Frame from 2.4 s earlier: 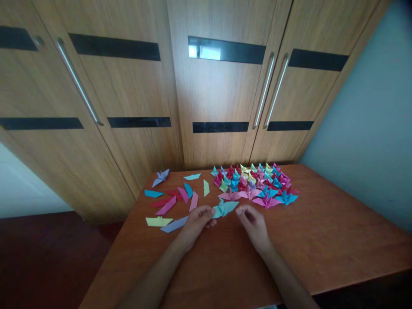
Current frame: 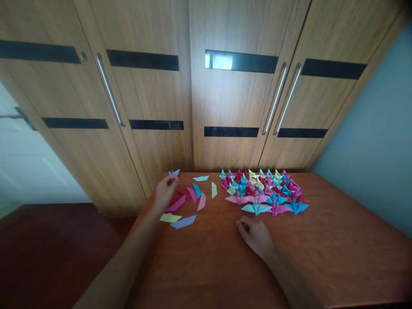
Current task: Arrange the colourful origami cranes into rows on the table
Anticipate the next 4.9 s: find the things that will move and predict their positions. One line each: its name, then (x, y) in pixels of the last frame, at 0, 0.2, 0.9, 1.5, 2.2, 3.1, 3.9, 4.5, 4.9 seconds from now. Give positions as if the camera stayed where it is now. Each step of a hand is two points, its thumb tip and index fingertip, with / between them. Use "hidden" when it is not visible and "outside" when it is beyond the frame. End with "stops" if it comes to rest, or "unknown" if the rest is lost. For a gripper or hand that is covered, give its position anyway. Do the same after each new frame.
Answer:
lavender origami crane: (174, 174) (173, 176) (198, 194) (236, 222) (237, 230) (234, 218) (235, 218) (242, 208) (237, 206)
left hand: (179, 180)/(180, 180) (169, 179)/(164, 178) unknown
right hand: (239, 222)/(242, 231) (239, 224)/(241, 231) (240, 220)/(244, 230) (251, 219)/(241, 221) (243, 231)/(241, 237) (249, 218)/(250, 229) (250, 218)/(248, 227) (243, 226)/(249, 235) (243, 226)/(247, 235)

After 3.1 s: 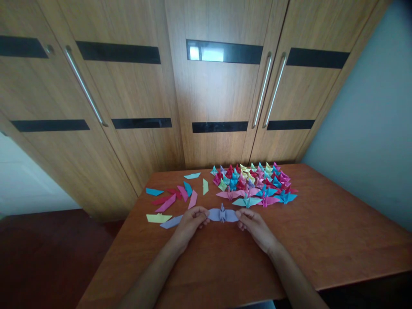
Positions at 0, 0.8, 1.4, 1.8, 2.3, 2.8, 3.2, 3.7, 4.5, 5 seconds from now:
lavender origami crane: (223, 215) (224, 214) (232, 204) (227, 202) (221, 204) (221, 204) (222, 204) (227, 204) stops
left hand: (209, 212)/(209, 217) (217, 214)/(217, 213) (228, 203)/(230, 203) (222, 202)/(223, 200) (217, 203)/(218, 202) (216, 204)/(217, 202) (217, 204)/(218, 202) (223, 204)/(225, 202) (233, 204)/(235, 202) (219, 207)/(220, 204)
right hand: (238, 213)/(240, 224) (238, 213)/(238, 222) (233, 221)/(239, 230) (233, 221)/(238, 230) (232, 221)/(236, 230) (253, 207)/(253, 199) (254, 209)/(257, 200) (254, 209)/(257, 200) (253, 208)/(256, 199) (251, 206)/(249, 206)

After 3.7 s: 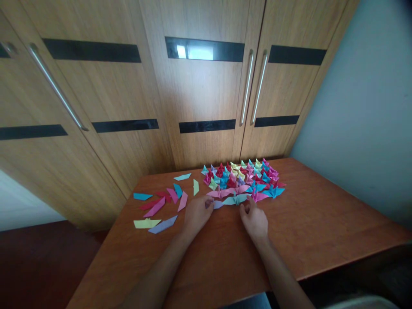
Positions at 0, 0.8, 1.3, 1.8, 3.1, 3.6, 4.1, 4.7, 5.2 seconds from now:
flat lavender folded paper: (164, 225) (164, 225) (164, 225) (164, 225) (170, 234) (198, 233) (235, 218) (228, 214) (228, 214)
left hand: (213, 204)/(215, 202) (222, 203)/(225, 201) (208, 207)/(209, 204) (201, 228)/(202, 235) (166, 240)/(174, 231) (197, 233)/(202, 229) (230, 231)/(238, 221) (242, 243)/(239, 224) (242, 243)/(240, 226)
right hand: (243, 206)/(247, 197) (243, 206)/(246, 196) (240, 204)/(238, 204) (207, 225)/(207, 231) (205, 225)/(204, 230) (206, 229)/(203, 228) (238, 215)/(237, 212) (248, 220)/(245, 219) (248, 220)/(244, 220)

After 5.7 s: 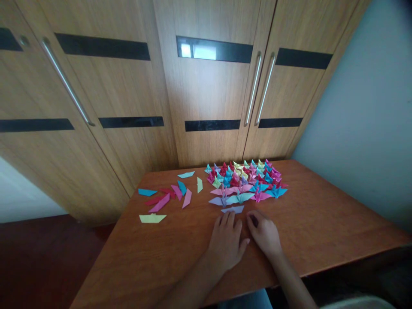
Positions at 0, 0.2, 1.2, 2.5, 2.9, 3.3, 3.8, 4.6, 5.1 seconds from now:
flat yellow folded paper: (152, 219) (152, 219) (153, 219) (229, 215) (246, 213) (248, 213) (257, 210) stops
left hand: (249, 240)/(243, 224) (248, 240)/(244, 224) (151, 224)/(148, 216) (222, 219)/(223, 218) (242, 218)/(243, 221) (234, 216)/(237, 220) (194, 207)/(197, 206) (181, 202)/(184, 202) (160, 207)/(158, 203)
right hand: (251, 218)/(247, 217) (251, 218)/(247, 218) (250, 219)/(247, 219) (247, 220)/(243, 217) (248, 218)/(245, 217) (257, 212)/(254, 219) (262, 208)/(268, 214) (264, 208)/(267, 213) (237, 222)/(239, 228)

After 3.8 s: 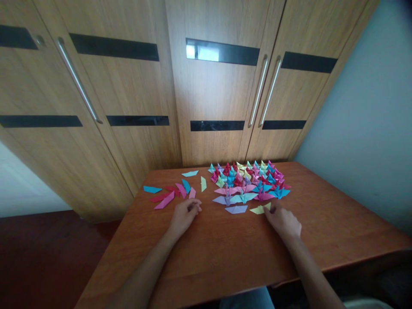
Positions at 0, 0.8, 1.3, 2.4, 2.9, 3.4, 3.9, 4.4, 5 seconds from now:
flat magenta folded paper: (165, 201) (165, 201) (166, 200) (217, 218) (218, 219) (232, 217) (287, 208) (282, 208) (280, 205)
left hand: (199, 205)/(201, 204) (186, 200)/(189, 199) (165, 204)/(163, 200) (212, 220)/(212, 222) (215, 224)/(215, 225) (216, 226)/(213, 229) stops
right hand: (265, 208)/(271, 215) (267, 208)/(269, 213) (241, 221)/(242, 227) (230, 225)/(229, 227) (216, 222)/(214, 224) (237, 214)/(235, 220) (289, 207)/(290, 214) (286, 205)/(288, 205) (286, 203)/(289, 203)

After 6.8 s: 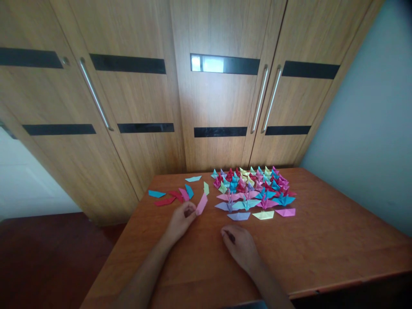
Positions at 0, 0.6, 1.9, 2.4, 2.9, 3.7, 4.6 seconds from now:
flat light pink folded paper: (202, 204) (225, 230) (310, 209) (305, 209) (304, 207) stops
flat red folded paper: (165, 202) (165, 202) (165, 202) (165, 202) (165, 202) (167, 201) (199, 208)
left hand: (200, 212)/(197, 213) (222, 234)/(221, 236) (207, 222)/(208, 227) (208, 223)/(209, 228) (209, 223)/(210, 227) (165, 203)/(163, 198) (196, 211)/(197, 210)
right hand: (226, 232)/(221, 236) (225, 231)/(224, 235) (314, 209)/(316, 212) (309, 206)/(316, 208) (309, 206)/(312, 208) (231, 236)/(229, 241) (230, 233)/(228, 237)

